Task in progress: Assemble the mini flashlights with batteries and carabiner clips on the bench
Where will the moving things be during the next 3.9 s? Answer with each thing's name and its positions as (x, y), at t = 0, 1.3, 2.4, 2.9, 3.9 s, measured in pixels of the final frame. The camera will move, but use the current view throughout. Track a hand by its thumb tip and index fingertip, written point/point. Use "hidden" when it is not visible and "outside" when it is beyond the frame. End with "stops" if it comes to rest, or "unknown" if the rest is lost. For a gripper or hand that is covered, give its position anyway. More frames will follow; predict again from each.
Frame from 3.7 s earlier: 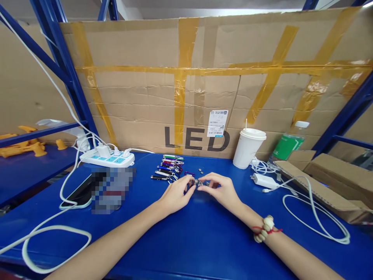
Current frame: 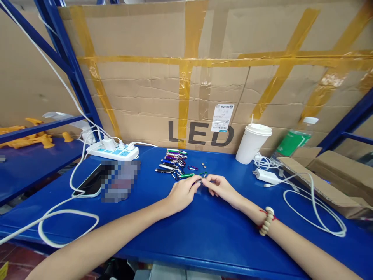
right hand: (201, 180)/(206, 188) (202, 180)/(205, 190) (202, 180)/(203, 190) (203, 180)/(201, 192) (202, 184)/(200, 180)

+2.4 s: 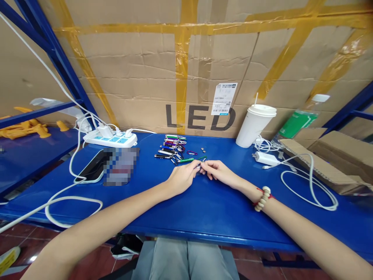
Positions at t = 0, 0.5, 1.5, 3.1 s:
left hand: (198, 168)/(203, 167) (197, 165)/(203, 164) (195, 164)/(199, 165) (199, 170)/(198, 173)
right hand: (200, 164)/(202, 173) (202, 164)/(199, 175) (201, 167)/(199, 164) (201, 169)/(205, 172)

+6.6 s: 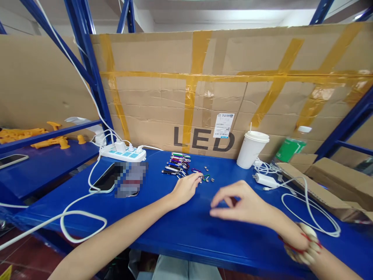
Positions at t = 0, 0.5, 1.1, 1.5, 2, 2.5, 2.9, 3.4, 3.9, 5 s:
purple flashlight body: (198, 179) (201, 181) (203, 185) (202, 183) (202, 183) (202, 184) (202, 184) (203, 183) (203, 183) (195, 177)
silver button battery: (213, 180) (207, 181) (207, 184) (206, 183) (206, 182) (206, 183) (206, 183) (206, 182) (207, 182) hidden
left hand: (199, 179)/(204, 176) (203, 182)/(207, 184) (203, 185)/(209, 189) (203, 184)/(208, 186) (204, 183)/(208, 185) (203, 184)/(207, 187) (202, 185)/(207, 185) (202, 183)/(208, 182) (204, 185)/(208, 184) (196, 178)/(199, 179)
right hand: (215, 213)/(215, 206) (211, 184)/(206, 180) (210, 186)/(205, 186) (211, 185)/(205, 181) (212, 184)/(204, 181) (211, 184)/(203, 181) (211, 185)/(203, 182) (211, 185)/(204, 183) (210, 184)/(205, 181) (197, 178)/(199, 178)

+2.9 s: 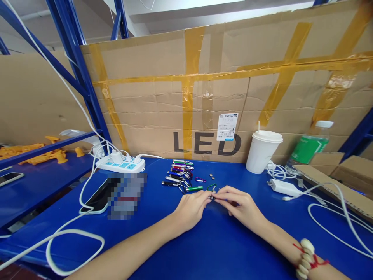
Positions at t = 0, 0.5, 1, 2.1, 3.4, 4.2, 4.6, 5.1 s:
purple flashlight body: (208, 198) (209, 196) (209, 198) (199, 190) (201, 193) (199, 190) (199, 187) (188, 179)
left hand: (208, 200)/(214, 199) (207, 197)/(215, 196) (210, 200)/(215, 198) (200, 191)/(204, 191) (203, 196)/(204, 197) (203, 192)/(203, 193) (202, 191)/(202, 189) (192, 178)/(192, 176)
right hand: (219, 201)/(209, 196) (219, 201)/(210, 198) (217, 200)/(211, 195) (201, 192)/(204, 190) (204, 198)/(209, 199) (203, 193)/(206, 193) (204, 187)/(203, 188) (202, 190)/(200, 181)

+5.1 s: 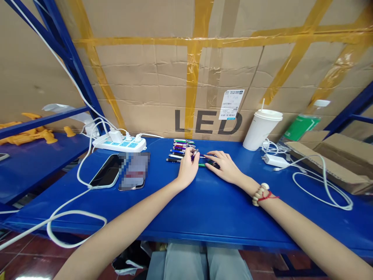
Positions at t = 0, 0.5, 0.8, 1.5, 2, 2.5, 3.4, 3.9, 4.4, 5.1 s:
purple flashlight body: (194, 154) (196, 157) (195, 156) (196, 157) (198, 157) (197, 158) (201, 161) (205, 162) (207, 162) (201, 158)
green flashlight body: (200, 165) (200, 165) (200, 165) (200, 165) (203, 165) (203, 165) (210, 164) hidden hidden (206, 164)
purple end cap with carabiner: (205, 156) (207, 163) (209, 163) (210, 154) (210, 154) (206, 157) (208, 160) (212, 154) (210, 156) (208, 156)
left hand: (198, 153)/(197, 151) (204, 157)/(200, 160) (199, 157)/(199, 159) (195, 167)/(199, 160) (200, 167)/(202, 161) (203, 156)/(199, 161) (206, 160)/(202, 165) (212, 162)/(208, 165) (211, 163)/(211, 165) (205, 155)/(203, 164)
right hand: (206, 164)/(203, 157) (209, 163)/(209, 165) (211, 165)/(210, 164) (213, 158)/(211, 158) (213, 156)/(210, 154) (207, 162)/(202, 155) (208, 167)/(207, 167) (214, 157)/(207, 152) (213, 158)/(204, 151) (211, 160)/(203, 154)

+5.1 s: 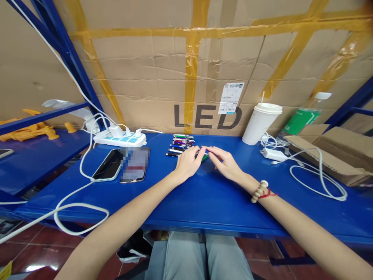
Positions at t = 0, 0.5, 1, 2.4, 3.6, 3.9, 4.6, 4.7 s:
purple flashlight body: (199, 152) (191, 154) (180, 159) (173, 156) stops
purple end cap with carabiner: (206, 150) (199, 155) (190, 163) (185, 158) stops
silver button battery: hidden hidden hidden hidden (212, 161) (211, 158) (209, 152) (209, 153)
left hand: (204, 148)/(201, 158) (197, 154)/(195, 161) (188, 156)/(188, 160) (205, 162)/(206, 164) (201, 160)/(209, 150) (206, 162)/(212, 158) (207, 159)/(211, 155) (207, 159)/(210, 155)
right hand: (209, 154)/(201, 148) (203, 160)/(196, 152) (203, 162)/(196, 159) (213, 157)/(213, 157) (213, 161)/(213, 161) (211, 162)/(212, 160) (212, 154)/(208, 154) (212, 155)/(208, 154)

